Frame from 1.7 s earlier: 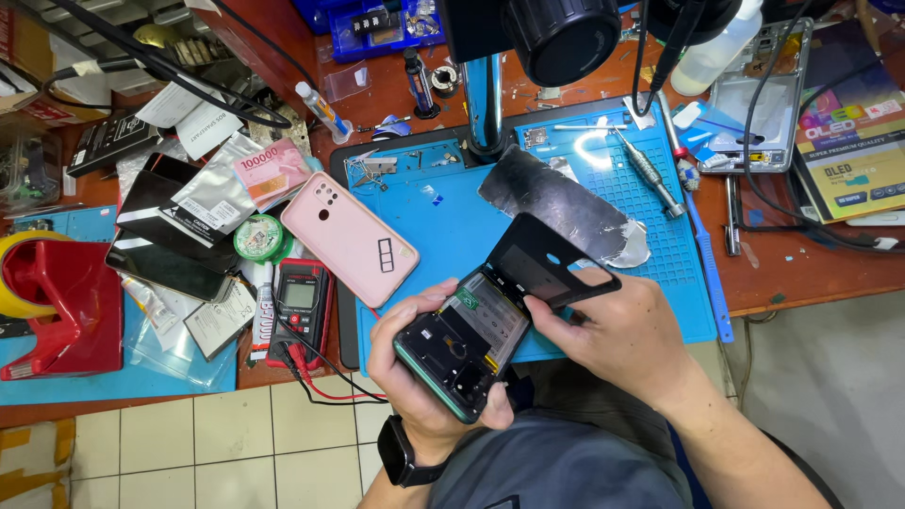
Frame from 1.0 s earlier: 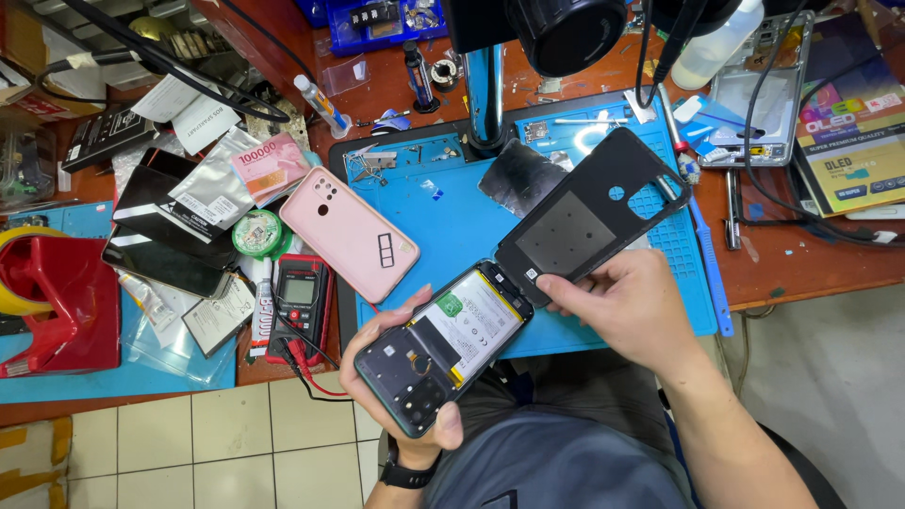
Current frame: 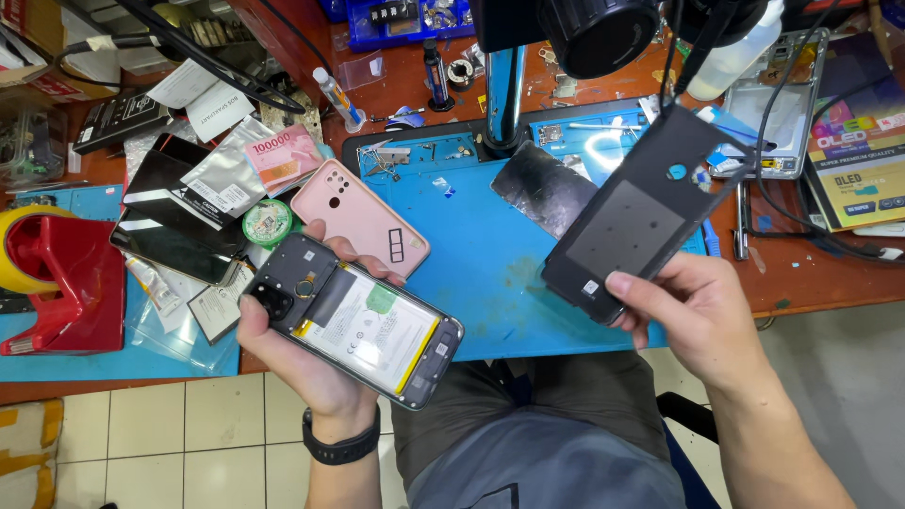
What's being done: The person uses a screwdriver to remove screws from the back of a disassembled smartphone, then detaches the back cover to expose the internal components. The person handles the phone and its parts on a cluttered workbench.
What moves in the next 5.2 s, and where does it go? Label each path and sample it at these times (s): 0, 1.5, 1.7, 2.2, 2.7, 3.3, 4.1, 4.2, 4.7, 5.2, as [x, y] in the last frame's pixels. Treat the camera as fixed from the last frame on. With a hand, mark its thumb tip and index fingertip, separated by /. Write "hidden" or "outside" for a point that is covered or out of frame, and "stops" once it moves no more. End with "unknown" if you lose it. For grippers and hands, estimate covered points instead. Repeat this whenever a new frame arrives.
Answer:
smartphone body with exposed battery: [353, 321] [431, 299] [432, 304] [420, 302] [490, 300] [484, 315] [472, 310] [474, 311] [467, 310] [467, 314]
black phone back cover: [645, 213] [568, 212] stops
thick dark metal screwdriver: [664, 178] [664, 178] [664, 178] [664, 178] [664, 178] [664, 178] [589, 243] [602, 232] [568, 267] hidden
left hand: [252, 298]/[326, 230] [317, 257]/[407, 196] [319, 268]/[407, 212] [379, 290]/[387, 227] [395, 285]/[418, 231] [504, 363]/[473, 267] [503, 345]/[462, 267] [503, 350]/[465, 268] [506, 349]/[493, 274] [536, 349]/[523, 281]
right hand: [615, 279]/[614, 300] [491, 392]/[478, 339] [477, 395]/[473, 338] [474, 379]/[473, 320] [549, 374]/[545, 307] [609, 242]/[622, 197] [568, 265]/[591, 223] [590, 256]/[606, 217] [558, 280]/[562, 255] [548, 276]/[574, 276]

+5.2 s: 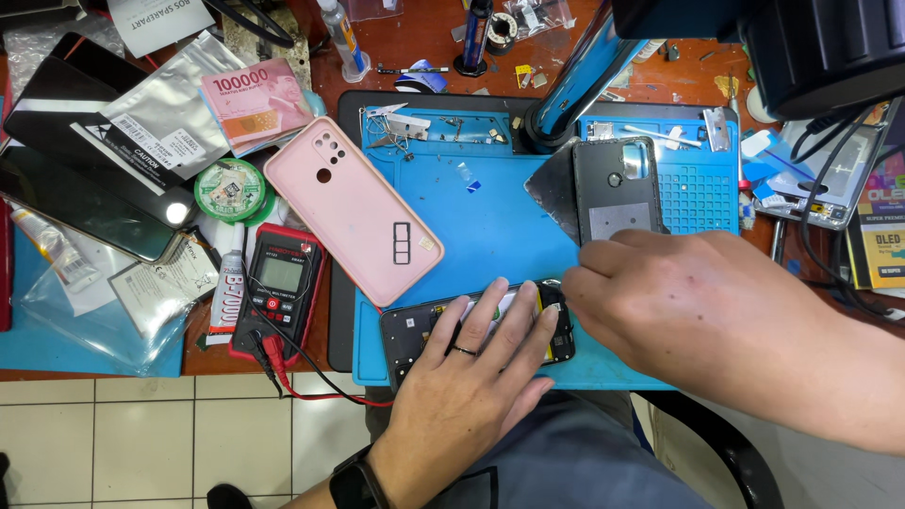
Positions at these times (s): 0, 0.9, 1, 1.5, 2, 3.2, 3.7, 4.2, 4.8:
thick dark metal screwdriver: hidden hidden hidden hidden hidden hidden hidden [710, 314] [700, 355]
left hand: [551, 380]/[552, 309] [554, 377]/[560, 308] [554, 375]/[560, 308] [548, 361]/[566, 305] [554, 361]/[564, 302] [554, 354]/[564, 310] [559, 349]/[567, 310] [579, 360]/[572, 317] [630, 349]/[630, 349]
right hand: [581, 305]/[612, 311] [613, 273]/[612, 292] [607, 280]/[606, 301] [592, 277]/[564, 277] [604, 277]/[587, 279] [622, 338]/[619, 343] [615, 334]/[632, 344] [662, 326]/[636, 309] [668, 342]/[627, 345]

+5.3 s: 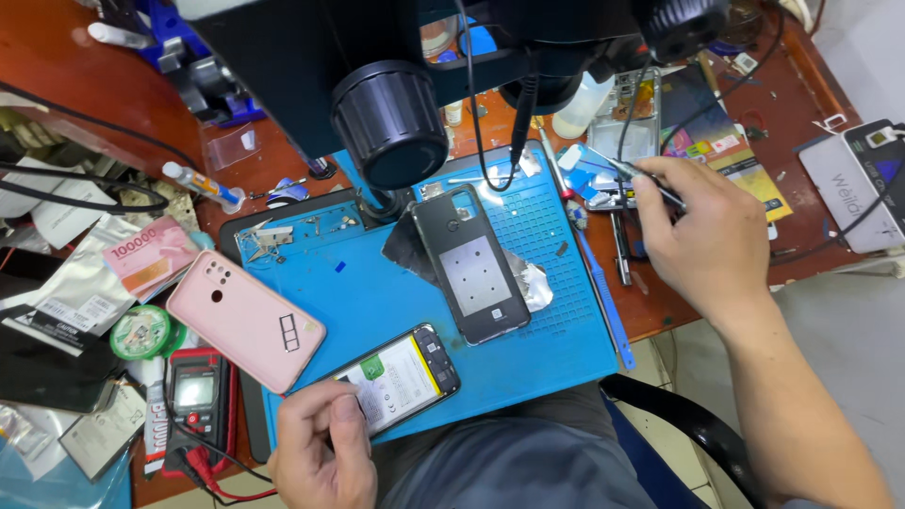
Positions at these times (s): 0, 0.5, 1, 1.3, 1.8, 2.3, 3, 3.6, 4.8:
thick dark metal screwdriver: [648, 184] [581, 185] [545, 204] stops
slim silver screwdriver with red cap: [552, 163] [552, 163] [573, 156] [523, 304] [468, 346] hidden hidden hidden [459, 346]
right hand: [638, 186]/[631, 174] [571, 177]/[585, 169] [595, 177]/[616, 187] [588, 312]/[546, 278] [518, 364]/[492, 328] [501, 365]/[505, 400] [475, 350]/[479, 360] [496, 331]/[482, 340] [490, 353]/[511, 347]

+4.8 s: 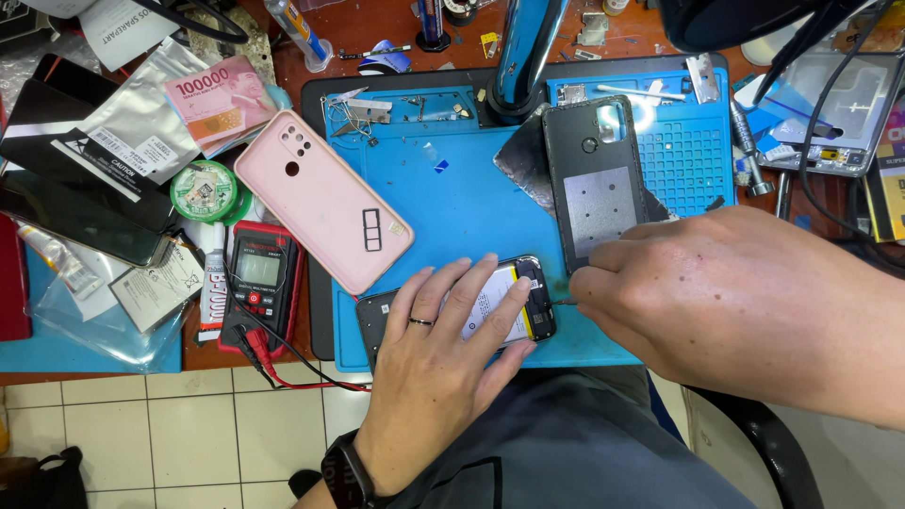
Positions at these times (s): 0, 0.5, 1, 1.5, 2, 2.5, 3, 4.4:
left hand: [533, 339]/[526, 282] [530, 330]/[526, 278] [535, 337]/[524, 280] [534, 335]/[525, 280] [534, 338]/[524, 280] [535, 337]/[524, 279] [525, 333]/[513, 291] [521, 337]/[510, 310]
right hand: [596, 316]/[620, 314] [592, 342]/[610, 377] [607, 300]/[606, 313] [606, 311]/[602, 317] [615, 315]/[591, 321] [611, 317]/[592, 315] [561, 319]/[590, 355] [552, 311]/[545, 309]

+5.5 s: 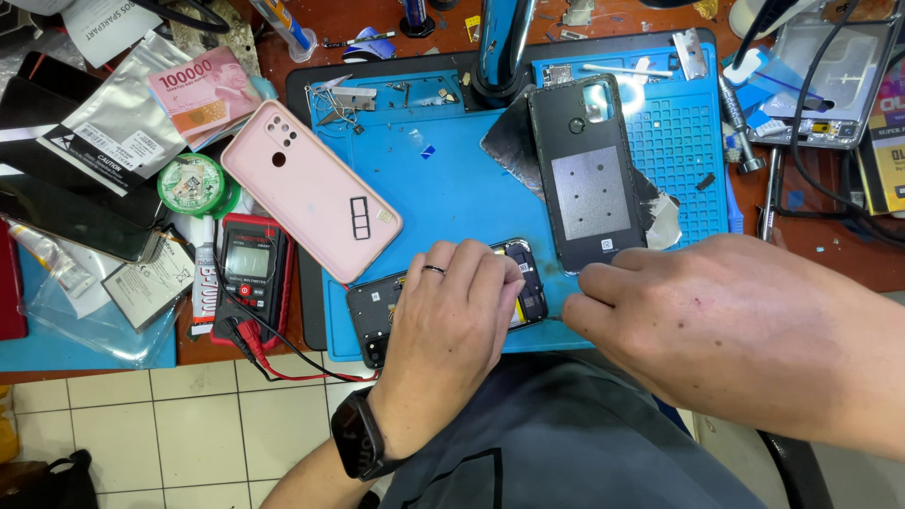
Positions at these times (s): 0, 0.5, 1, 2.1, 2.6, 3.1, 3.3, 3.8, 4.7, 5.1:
slim silver screwdriver with red cap: hidden hidden hidden hidden hidden [526, 202] [465, 213] [439, 186] [517, 215] [576, 272]
left hand: [516, 274]/[503, 280] [462, 219]/[448, 221] [460, 192]/[449, 198] [530, 330]/[520, 320] [536, 311]/[524, 327] [409, 184]/[394, 194] [325, 165]/[316, 178] [304, 207]/[309, 207] [389, 377]/[326, 301] [393, 354]/[332, 282]
right hand: [613, 354]/[584, 329] [618, 346]/[593, 330] [604, 342]/[610, 372] [590, 348]/[586, 338] [637, 327]/[634, 332] [538, 222]/[566, 206] [476, 223]/[475, 197] [444, 193]/[446, 191] [510, 233]/[500, 209] [581, 278]/[577, 265]

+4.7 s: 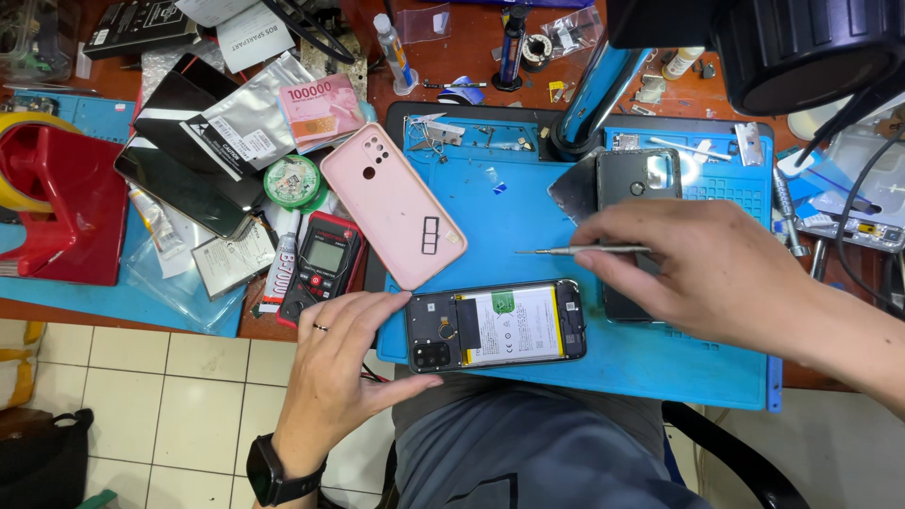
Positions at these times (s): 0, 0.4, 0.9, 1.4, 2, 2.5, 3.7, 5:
smartphone body with exposed battery: [495, 325] [496, 318] [500, 314] [502, 316] [504, 310] stops
slim silver screwdriver with red cap: [591, 250] [634, 311] [610, 352] [589, 355] hidden hidden [611, 256] hidden
left hand: [441, 378]/[401, 297] [448, 358]/[410, 281] [501, 357]/[488, 269] [517, 352]/[489, 273] [522, 349]/[478, 298] [539, 350]/[506, 297] [585, 322]/[572, 326] [419, 214]/[419, 217]
right hand: [584, 265]/[575, 243] [639, 318]/[635, 306] [628, 370]/[624, 350] [630, 381]/[639, 381] [627, 358]/[625, 377] [648, 326]/[629, 331] [634, 271]/[662, 259] [597, 252]/[588, 275]

